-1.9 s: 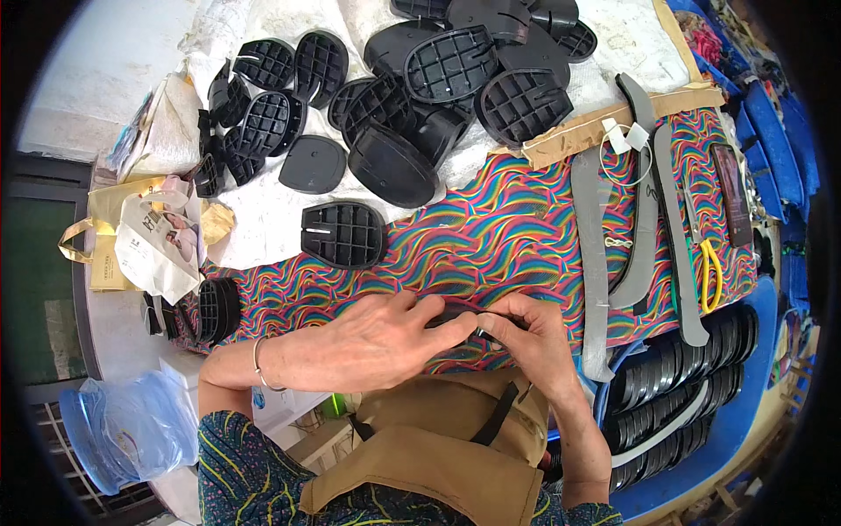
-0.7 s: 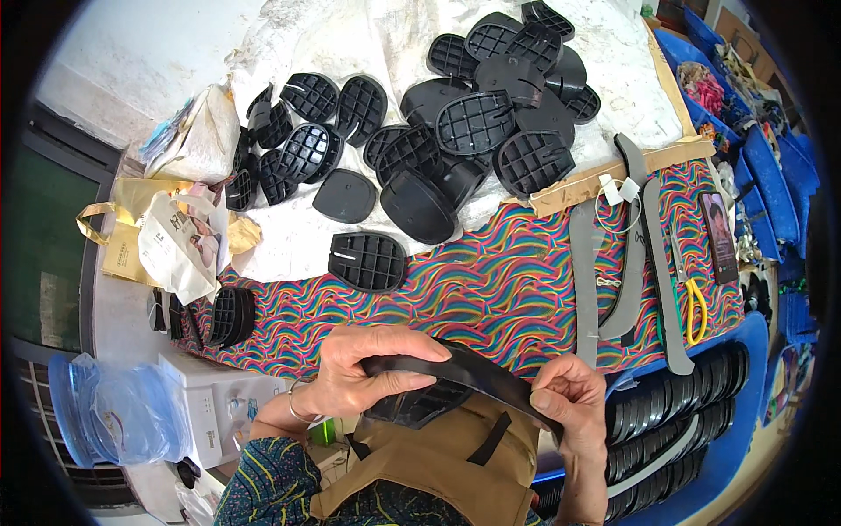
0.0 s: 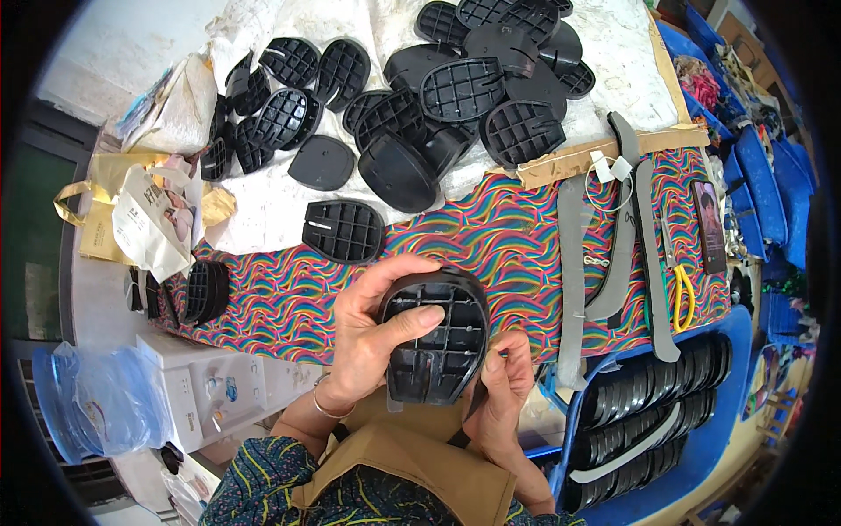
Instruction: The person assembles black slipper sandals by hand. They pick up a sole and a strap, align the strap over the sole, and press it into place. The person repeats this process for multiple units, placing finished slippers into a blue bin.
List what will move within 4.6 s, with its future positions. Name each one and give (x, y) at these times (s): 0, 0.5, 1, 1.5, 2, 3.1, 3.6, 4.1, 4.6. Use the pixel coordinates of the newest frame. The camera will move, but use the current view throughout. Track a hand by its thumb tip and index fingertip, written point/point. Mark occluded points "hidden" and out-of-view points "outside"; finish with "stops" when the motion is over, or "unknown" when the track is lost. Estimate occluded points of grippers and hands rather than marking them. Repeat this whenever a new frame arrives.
black plastic heel block: (435, 338) (492, 320) (498, 305) (513, 298) (473, 304) (491, 331) (558, 316) (551, 312) (542, 321)
black edging strip: (484, 305) (521, 278) (521, 264) (537, 268) (501, 245) (506, 278) (553, 268) (550, 264) (549, 274)
left hand: (439, 316)/(432, 267) (482, 299)/(492, 259) (475, 287)/(485, 247) (493, 294)/(504, 251) (466, 278)/(456, 233) (508, 317)/(504, 259) (482, 275)/(521, 258) (500, 316)/(511, 286) (518, 295)/(517, 276)
right hand: (487, 356)/(494, 348) (524, 322)/(512, 308) (508, 352)/(508, 325) (508, 354)/(509, 326) (558, 336)/(523, 291) (534, 297)/(529, 290) (619, 297)/(593, 280) (604, 304)/(593, 284) (590, 310)/(583, 290)

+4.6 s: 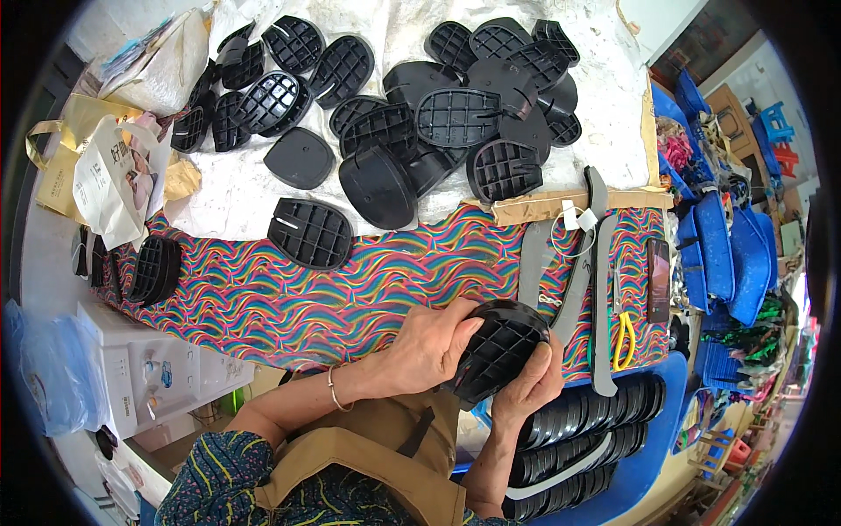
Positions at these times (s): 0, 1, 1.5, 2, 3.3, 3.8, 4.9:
black plastic heel block: (498, 350) (424, 378) (438, 359) (445, 344) (449, 311) (441, 313) (452, 331)
black edging strip: (510, 308) (441, 335) (454, 320) (456, 300) (452, 275) (443, 268) (454, 327)
left hand: (481, 325)/(480, 306) (456, 367)/(488, 312) (461, 347)/(485, 289) (456, 326)/(464, 266) (436, 315)/(411, 264) (433, 311)/(412, 257) (434, 325)/(477, 311)
right hand: (544, 345)/(537, 325) (464, 341)/(463, 326) (484, 332)/(484, 313) (506, 335)/(495, 305) (467, 346)/(468, 322) (469, 335)/(460, 338) (472, 343)/(496, 313)

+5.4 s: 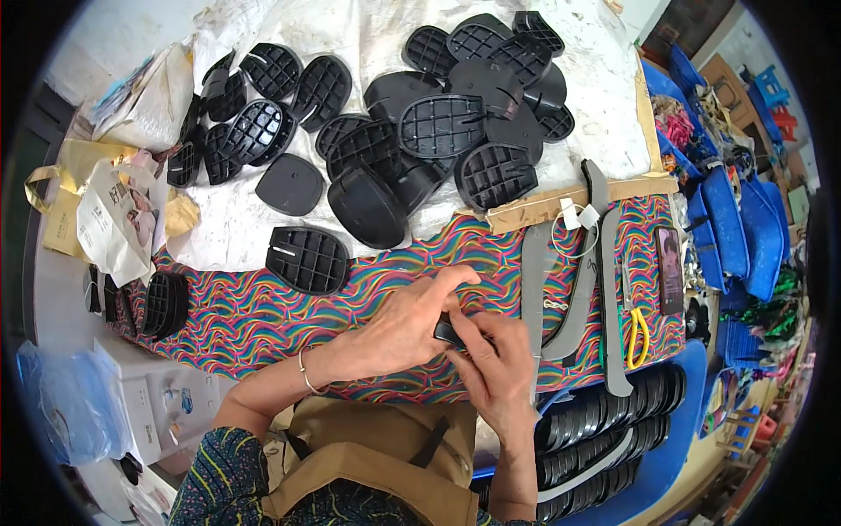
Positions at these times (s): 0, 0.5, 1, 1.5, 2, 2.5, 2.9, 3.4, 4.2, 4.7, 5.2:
black plastic heel block: (451, 334) (446, 330) (450, 328) (449, 324) (453, 312) (452, 308) (477, 321) (463, 314) (452, 329) (446, 333) (445, 334)
black edging strip: (449, 333) (445, 329) (452, 321) (451, 318) (454, 306) (457, 297) (443, 304) (463, 311) (452, 325) (446, 330) (446, 332)
left hand: (451, 340)/(472, 276) (449, 335)/(460, 271) (449, 340)/(446, 272) (441, 326)/(445, 302) (438, 313)/(435, 296) (425, 300)/(423, 297) (467, 324)/(454, 275) (430, 327)/(457, 292) (437, 338)/(449, 316) (420, 350)/(456, 302) (438, 341)/(461, 319)
right hand: (459, 353)/(470, 317) (449, 348)/(449, 314) (459, 332)/(466, 307) (453, 332)/(462, 305) (454, 320)/(469, 294) (464, 312)/(481, 288) (521, 321)/(507, 301) (485, 329)/(491, 305) (476, 335)/(486, 317) (465, 341)/(477, 320) (460, 345)/(473, 326)

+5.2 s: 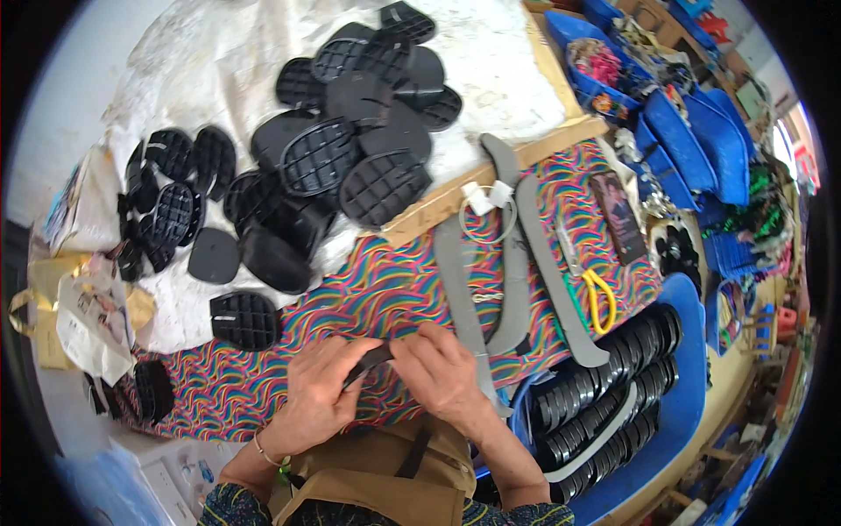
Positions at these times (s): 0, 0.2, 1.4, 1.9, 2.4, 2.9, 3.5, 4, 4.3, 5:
black plastic heel block: (372, 360) (368, 360) (364, 363) (404, 374) (444, 343) (432, 356) (428, 370) (425, 385) (421, 385) (401, 394)
black edging strip: (372, 358) (369, 357) (365, 359) (422, 415) hidden hidden hidden hidden hidden hidden
left hand: (367, 368)/(377, 344) (367, 367)/(377, 343) (354, 371)/(362, 351) (380, 415)/(405, 420) (386, 347)/(410, 342) (385, 336)/(399, 340) (378, 352)/(398, 352) (384, 392)/(415, 352) (383, 385)/(401, 364) (405, 375)/(409, 358)
right hand: (395, 365)/(398, 346) (402, 365)/(401, 343) (383, 372)/(403, 381) (454, 348)/(423, 360) (489, 364)/(472, 343) (470, 381)/(465, 347) (476, 359)/(454, 352) (474, 361)/(451, 361) (463, 363)/(446, 358) (429, 374)/(422, 366)

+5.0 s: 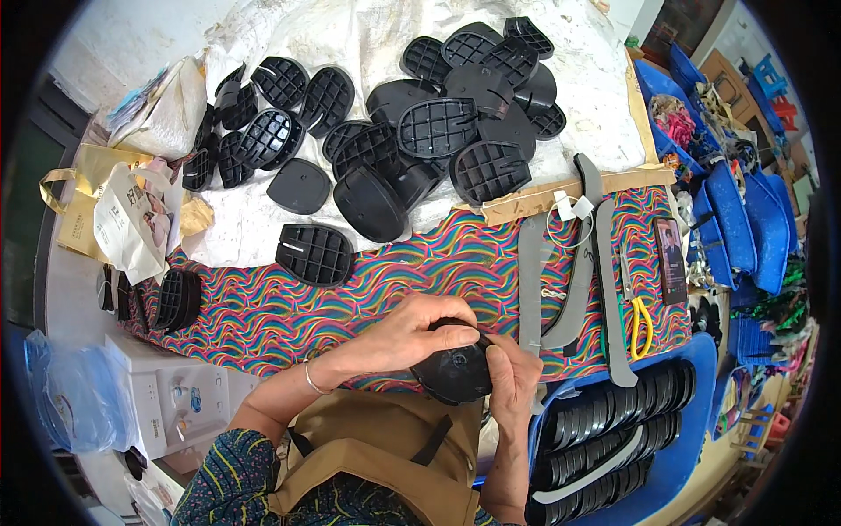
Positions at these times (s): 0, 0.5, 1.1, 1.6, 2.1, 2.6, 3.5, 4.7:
black plastic heel block: (455, 362) (450, 340) (437, 317) (447, 308) (433, 296) (368, 306) (176, 296) (176, 296)
black plastic heel block: (314, 254) (314, 254) (314, 254) (314, 254) (314, 254) (314, 254) (314, 254) (178, 229)
left hand: (473, 339)/(476, 327) (434, 341)/(474, 287) (416, 288)/(459, 263) (402, 272)/(455, 257) (380, 249)/(436, 246) (332, 254)/(383, 251) (190, 260)/(160, 247) (138, 243)/(145, 227)
right hand: (494, 345)/(482, 340) (519, 323)/(484, 321) (486, 327)/(467, 312) (431, 331)/(479, 285) (427, 337)/(467, 288) (480, 314)/(479, 296) (462, 320)/(461, 309) (383, 293)/(370, 248)

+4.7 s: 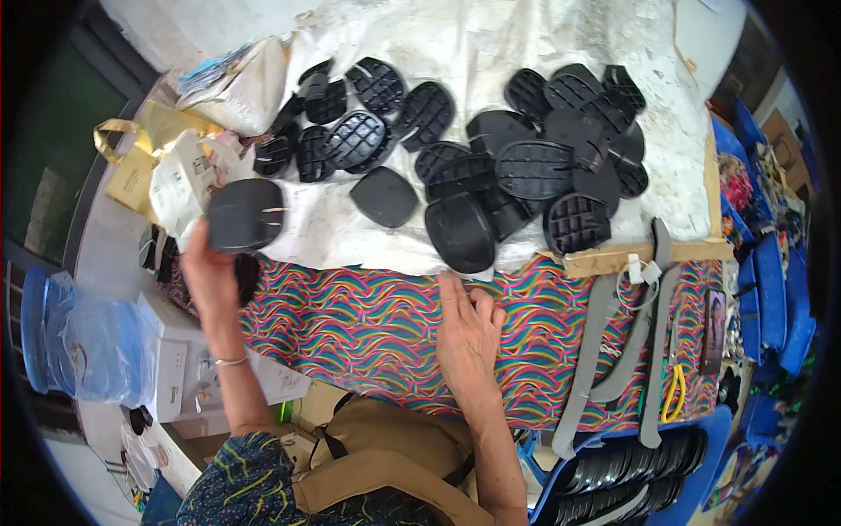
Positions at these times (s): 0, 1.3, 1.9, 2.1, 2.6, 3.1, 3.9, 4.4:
black plastic heel block: (246, 216) (519, 346) stops
curved gray-backed strip: (586, 358) (556, 379) (533, 382) (528, 385) (532, 391) (542, 391) (528, 392) (527, 395)
small white tag with clear film: (635, 270) (565, 304) (589, 316) (580, 315) (628, 293) stops
left hand: (200, 222)/(210, 206) (573, 364)/(586, 351) (559, 364)/(577, 348) (551, 367)/(568, 347) (552, 378)/(571, 342) (551, 382)/(573, 349) (552, 361)/(562, 380) (549, 367)/(556, 384)
right hand: (452, 322)/(449, 276) (548, 424)/(556, 419) (604, 342)/(627, 314) (577, 352)/(587, 331) (573, 377)/(584, 367) (567, 370)/(574, 370) (548, 395)/(560, 394) (540, 392)/(561, 376)

